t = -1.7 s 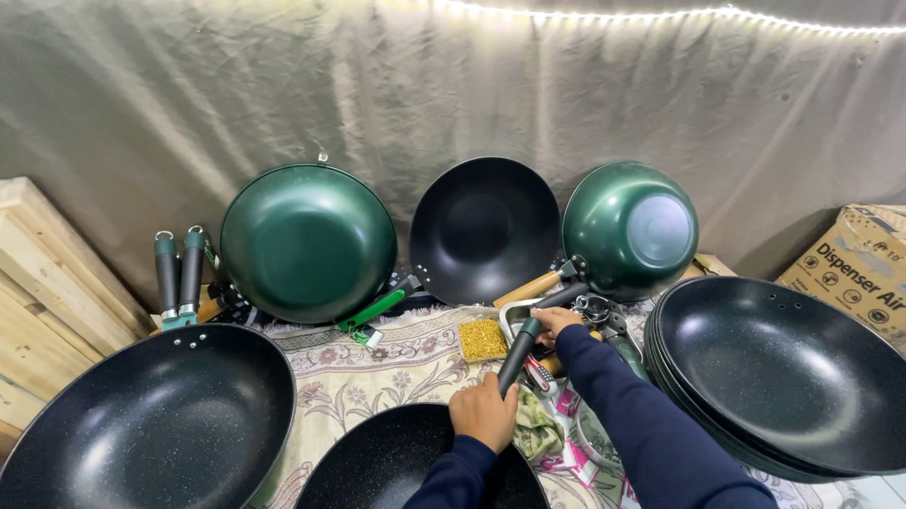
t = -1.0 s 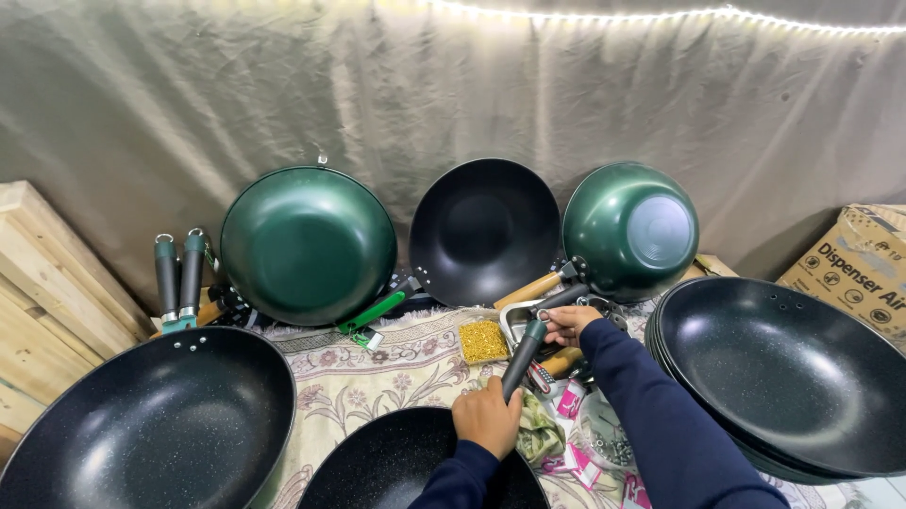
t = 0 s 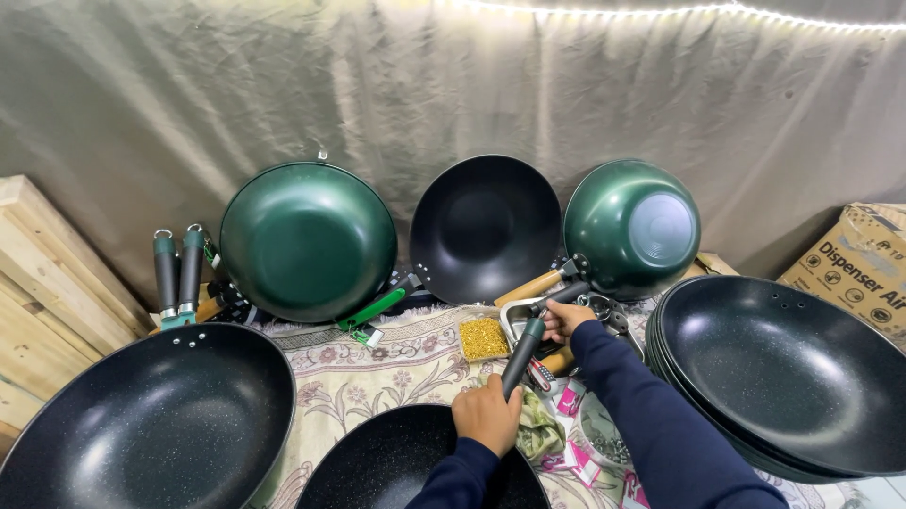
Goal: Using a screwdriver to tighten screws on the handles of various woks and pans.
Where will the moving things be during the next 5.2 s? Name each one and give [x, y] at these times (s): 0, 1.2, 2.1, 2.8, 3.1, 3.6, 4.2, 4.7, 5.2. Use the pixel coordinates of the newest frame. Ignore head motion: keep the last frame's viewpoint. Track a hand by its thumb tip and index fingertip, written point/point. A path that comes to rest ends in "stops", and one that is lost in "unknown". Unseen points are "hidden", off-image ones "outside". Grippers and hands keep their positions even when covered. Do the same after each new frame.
right hand: [546, 299]/[545, 317] [538, 304]/[551, 317] [545, 299]/[545, 317] [530, 312]/[541, 316] [540, 305]/[537, 309] [550, 318]/[539, 307] [534, 315]/[535, 308] [549, 321]/[539, 308] [533, 312]/[550, 314]

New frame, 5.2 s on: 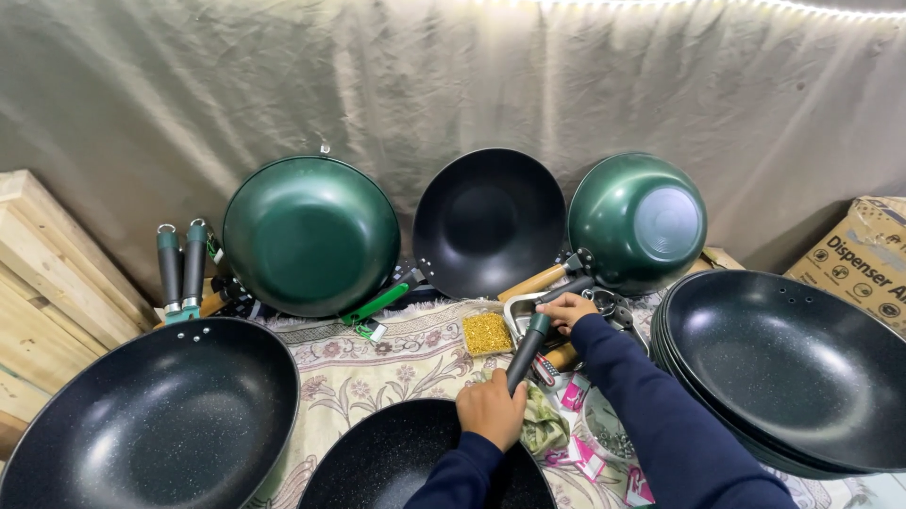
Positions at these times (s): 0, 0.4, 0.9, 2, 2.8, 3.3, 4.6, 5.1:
right hand: [536, 307]/[553, 309] [551, 304]/[542, 303] [545, 303]/[541, 304] [556, 311]/[543, 301] [540, 305]/[543, 305] [536, 307]/[548, 309] [547, 308]/[539, 304] [535, 305]/[542, 307]

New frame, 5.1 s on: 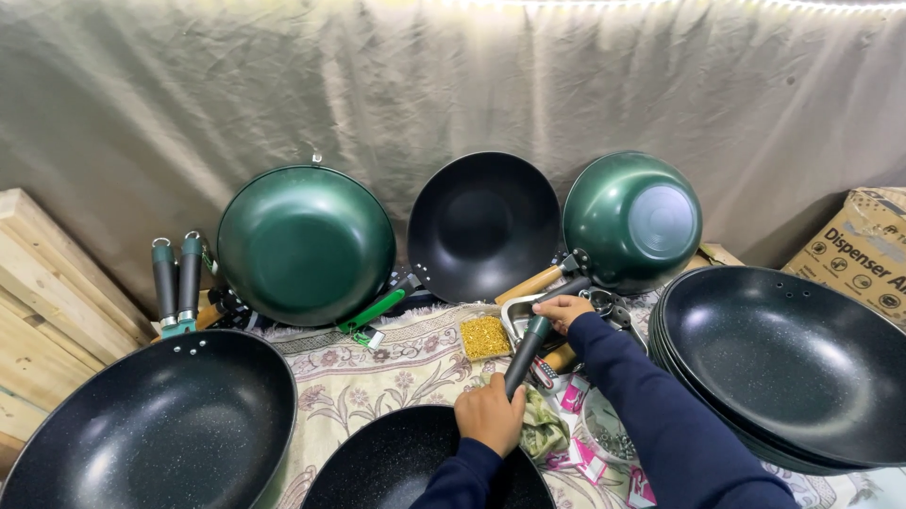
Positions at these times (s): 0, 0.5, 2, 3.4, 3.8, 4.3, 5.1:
right hand: [532, 307]/[539, 309] [545, 301]/[537, 303] [551, 312]/[537, 304] [550, 310]/[538, 304] [543, 306]/[538, 305] [535, 303]/[533, 304] [544, 308]/[540, 307]

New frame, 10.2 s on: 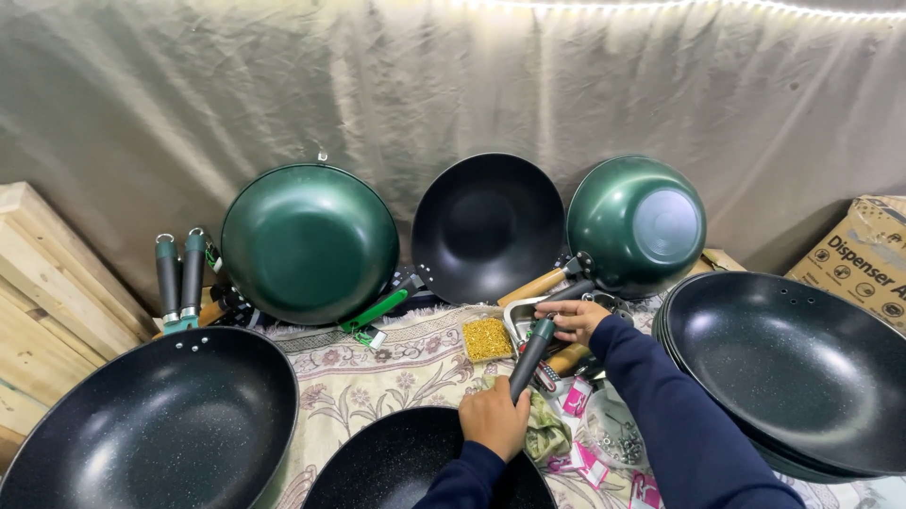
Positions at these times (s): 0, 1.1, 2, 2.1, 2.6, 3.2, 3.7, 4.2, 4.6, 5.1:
left hand: [527, 391]/[505, 394] [530, 391]/[507, 395] [529, 392]/[506, 396] [529, 391]/[507, 395] [530, 391]/[507, 396] [530, 391]/[507, 397] [531, 391]/[506, 396] [532, 394]/[508, 396] [474, 348]/[465, 352] [468, 359]/[470, 355]
right hand: [553, 319]/[538, 306] [543, 311]/[545, 313] [536, 311]/[540, 311] [535, 312]/[541, 310] [533, 307]/[563, 322] [532, 309]/[556, 324] [531, 310]/[554, 327] [537, 305]/[564, 320] [493, 314]/[492, 314] [479, 346]/[481, 345]

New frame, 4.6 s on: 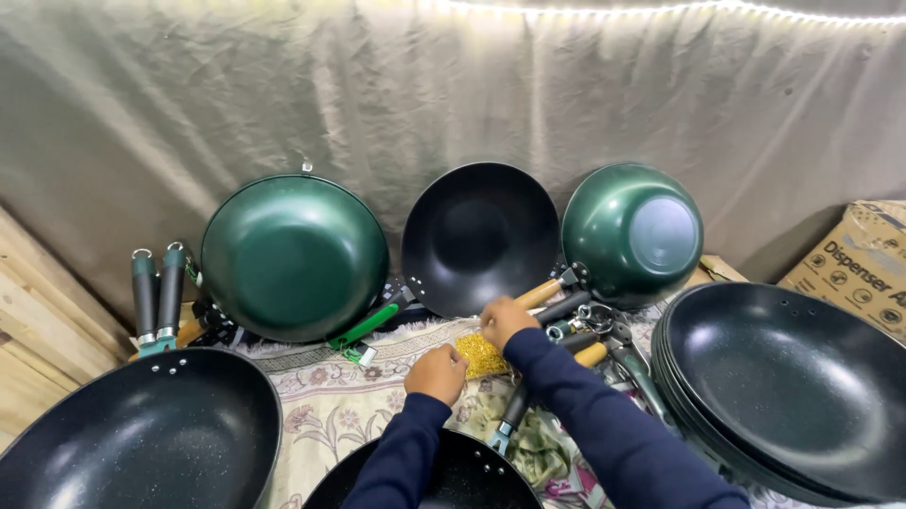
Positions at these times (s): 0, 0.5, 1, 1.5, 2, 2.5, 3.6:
thin gold tie string: hidden hidden hidden [479, 330] [489, 333] [476, 326] [524, 369]
left hand: [467, 361]/[457, 365] [461, 371]/[463, 367] [466, 359]/[462, 351] [480, 344]/[478, 338] [467, 337]/[483, 339] [471, 336]/[470, 338] [501, 368]/[499, 370]
right hand: [487, 324]/[485, 325] [472, 357]/[475, 355] [472, 346]/[471, 345] [478, 325]/[485, 323] [486, 327]/[488, 323] [489, 324]/[480, 315] [542, 372]/[546, 369]

